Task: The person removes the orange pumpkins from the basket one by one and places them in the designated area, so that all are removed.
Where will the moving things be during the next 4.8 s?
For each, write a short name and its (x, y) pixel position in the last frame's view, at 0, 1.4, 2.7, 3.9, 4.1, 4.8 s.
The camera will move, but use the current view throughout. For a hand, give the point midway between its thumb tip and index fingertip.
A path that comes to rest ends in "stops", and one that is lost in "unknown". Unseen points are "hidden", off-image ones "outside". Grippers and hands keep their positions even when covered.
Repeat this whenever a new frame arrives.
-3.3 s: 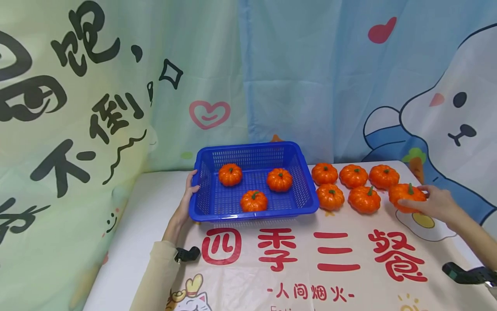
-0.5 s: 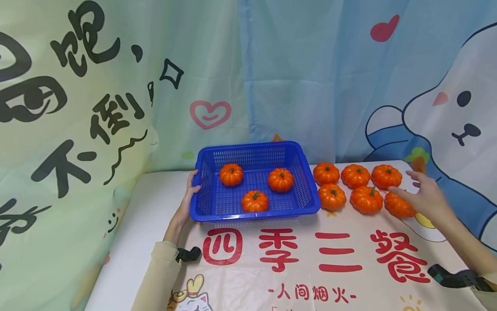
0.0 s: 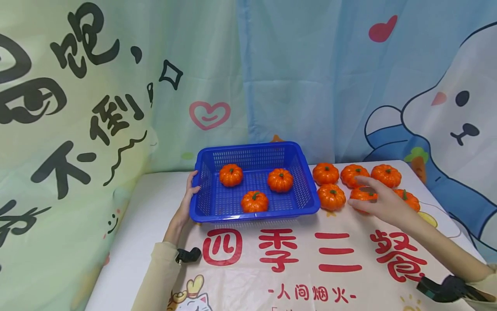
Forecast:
small orange pumpkin: (254, 202) (254, 202) (254, 202) (266, 217) (271, 232) (295, 249)
right hand: (355, 187) (271, 194) (261, 198) (274, 209) (279, 224) (302, 239)

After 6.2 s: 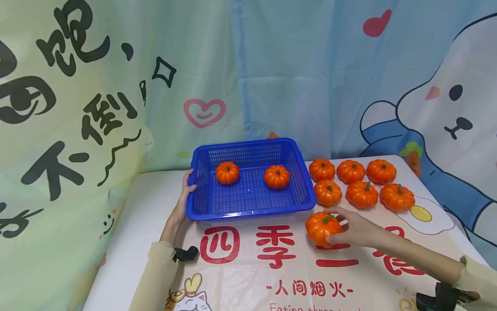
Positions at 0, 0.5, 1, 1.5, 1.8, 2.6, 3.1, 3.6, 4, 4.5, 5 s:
small orange pumpkin: (324, 229) (335, 219) stops
right hand: (329, 223) (338, 215) (339, 215) (341, 213) (336, 202) (290, 198) (264, 180) (247, 166) (235, 165) (233, 168) (234, 169)

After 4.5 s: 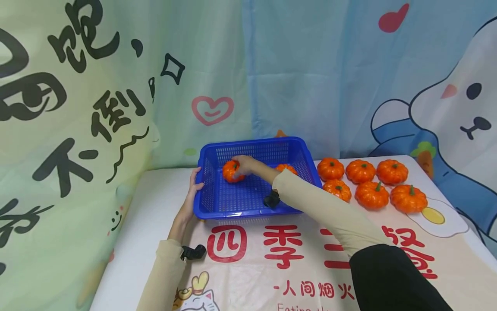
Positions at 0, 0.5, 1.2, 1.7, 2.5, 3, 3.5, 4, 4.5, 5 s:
small orange pumpkin: (234, 171) (235, 172) (231, 173) (240, 193) (270, 228) (292, 252) (326, 232) (372, 217) (388, 225) (386, 226)
right hand: (239, 167) (241, 168) (239, 170) (247, 188) (275, 223) (296, 242) (328, 224) (377, 211) (391, 218) (389, 222)

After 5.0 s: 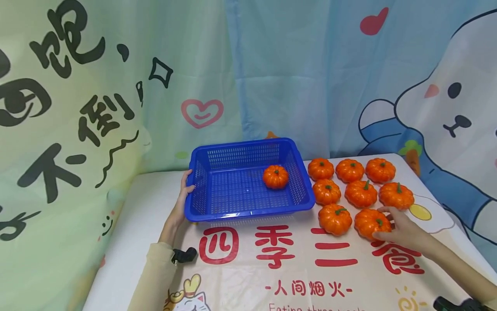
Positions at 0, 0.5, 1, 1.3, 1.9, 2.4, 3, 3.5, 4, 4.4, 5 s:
right hand: (378, 220) (377, 219) (378, 217) (367, 209) (328, 216) (302, 199) (284, 174) (280, 170) (278, 172) (276, 173) (274, 171)

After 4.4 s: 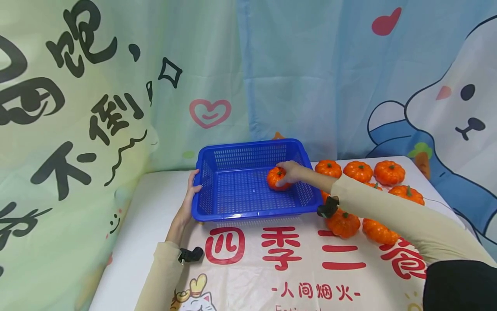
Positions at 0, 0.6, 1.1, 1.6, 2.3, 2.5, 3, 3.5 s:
small orange pumpkin: (280, 179) (278, 176) (283, 177) (297, 225) (313, 236) (328, 229) (393, 211) (426, 220)
right hand: (282, 174) (280, 172) (289, 173) (303, 216) (317, 228) (333, 221) (398, 206) (434, 213)

